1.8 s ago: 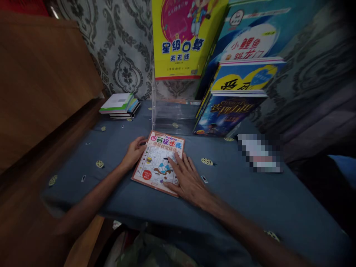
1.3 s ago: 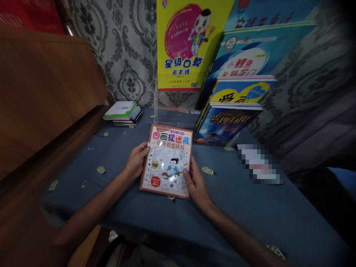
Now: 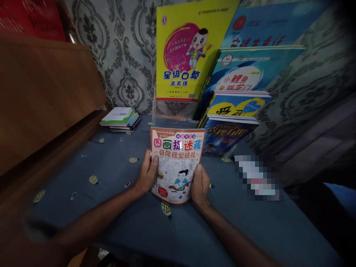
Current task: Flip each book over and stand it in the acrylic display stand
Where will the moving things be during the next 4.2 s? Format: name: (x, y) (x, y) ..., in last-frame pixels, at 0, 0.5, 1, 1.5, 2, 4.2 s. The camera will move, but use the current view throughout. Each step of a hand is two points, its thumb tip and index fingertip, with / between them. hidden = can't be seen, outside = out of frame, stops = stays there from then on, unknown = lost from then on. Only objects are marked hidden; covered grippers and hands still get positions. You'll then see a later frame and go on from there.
orange-bordered picture puzzle book: (175, 165) (175, 165) (174, 164) (165, 165) (167, 160) (177, 89)
left hand: (159, 155)/(159, 157) (163, 158)/(159, 156) (164, 157)/(159, 153) (150, 153)/(149, 156) (147, 151)/(146, 157) (155, 92)/(157, 89)
right hand: (198, 165)/(189, 171) (196, 164)/(186, 167) (194, 164)/(183, 160) (186, 164)/(176, 167) (186, 163)/(180, 167) (197, 86)/(200, 67)

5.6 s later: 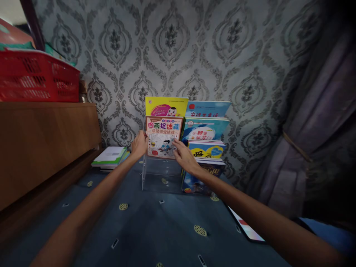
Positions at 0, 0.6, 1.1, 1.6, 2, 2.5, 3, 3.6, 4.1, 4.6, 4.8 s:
thin white booklet: (110, 154) (110, 154) (110, 154) (110, 154) (110, 154) (110, 154) (110, 154) (110, 154) (110, 156) (109, 163) (107, 186)
left hand: (146, 138)/(146, 136) (147, 138)/(146, 138) (143, 137)/(144, 139) (148, 142)/(150, 137) (148, 136)/(149, 135) (147, 137)/(149, 136) (138, 145)/(139, 142) (120, 165)/(115, 156) (107, 167)/(113, 163) (109, 172)/(114, 171) (116, 191)/(119, 190)
right hand: (173, 151)/(168, 142) (175, 152)/(168, 144) (174, 153)/(168, 145) (174, 154)/(168, 147) (171, 173)/(163, 165) (160, 210)/(152, 202) (158, 216)/(152, 211) (158, 216)/(151, 216) (158, 217)/(150, 217) stops

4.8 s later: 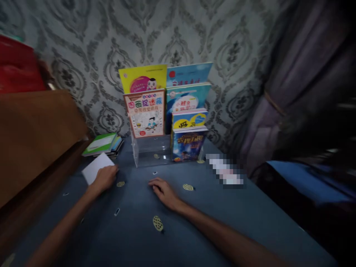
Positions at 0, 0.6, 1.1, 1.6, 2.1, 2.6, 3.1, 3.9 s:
thin white booklet: (98, 169) (132, 195) (134, 195) (151, 194) (146, 194) (139, 192) (138, 192) (137, 199)
left hand: (112, 173)/(116, 171) (143, 191)/(147, 189) (144, 201)/(151, 188) (151, 205)/(160, 204) (153, 204)/(157, 189) (149, 198)/(156, 189) (149, 178)/(152, 171) (138, 182)/(145, 177)
right hand: (154, 187)/(146, 186) (153, 185)/(149, 181) (154, 192)/(147, 190) (165, 221)/(157, 218) (165, 214)/(156, 211) (154, 204)/(152, 209) (155, 204)/(151, 208) (151, 189)/(144, 187)

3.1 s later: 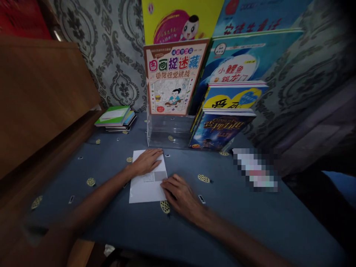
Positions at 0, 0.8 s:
left hand: (160, 160)/(164, 153) (148, 162)/(155, 158)
right hand: (164, 189)/(159, 191) (161, 172)/(154, 167)

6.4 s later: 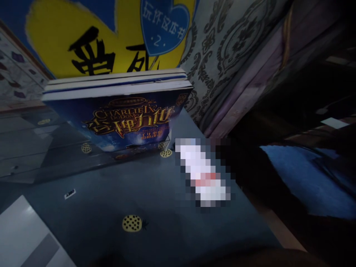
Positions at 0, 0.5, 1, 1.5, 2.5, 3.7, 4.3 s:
thin white booklet: (28, 241) (28, 241) (29, 247) (45, 232) (53, 243) (19, 252) outside

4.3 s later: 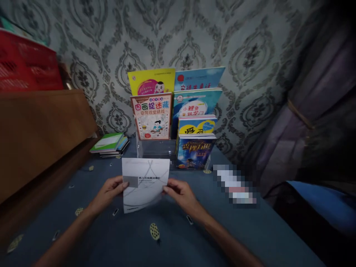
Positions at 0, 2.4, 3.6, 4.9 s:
thin white booklet: (145, 183) (152, 117) (153, 122) (154, 126)
right hand: (162, 188)/(157, 190) (165, 116)/(162, 118) (169, 117)/(166, 108) (160, 157)/(153, 150)

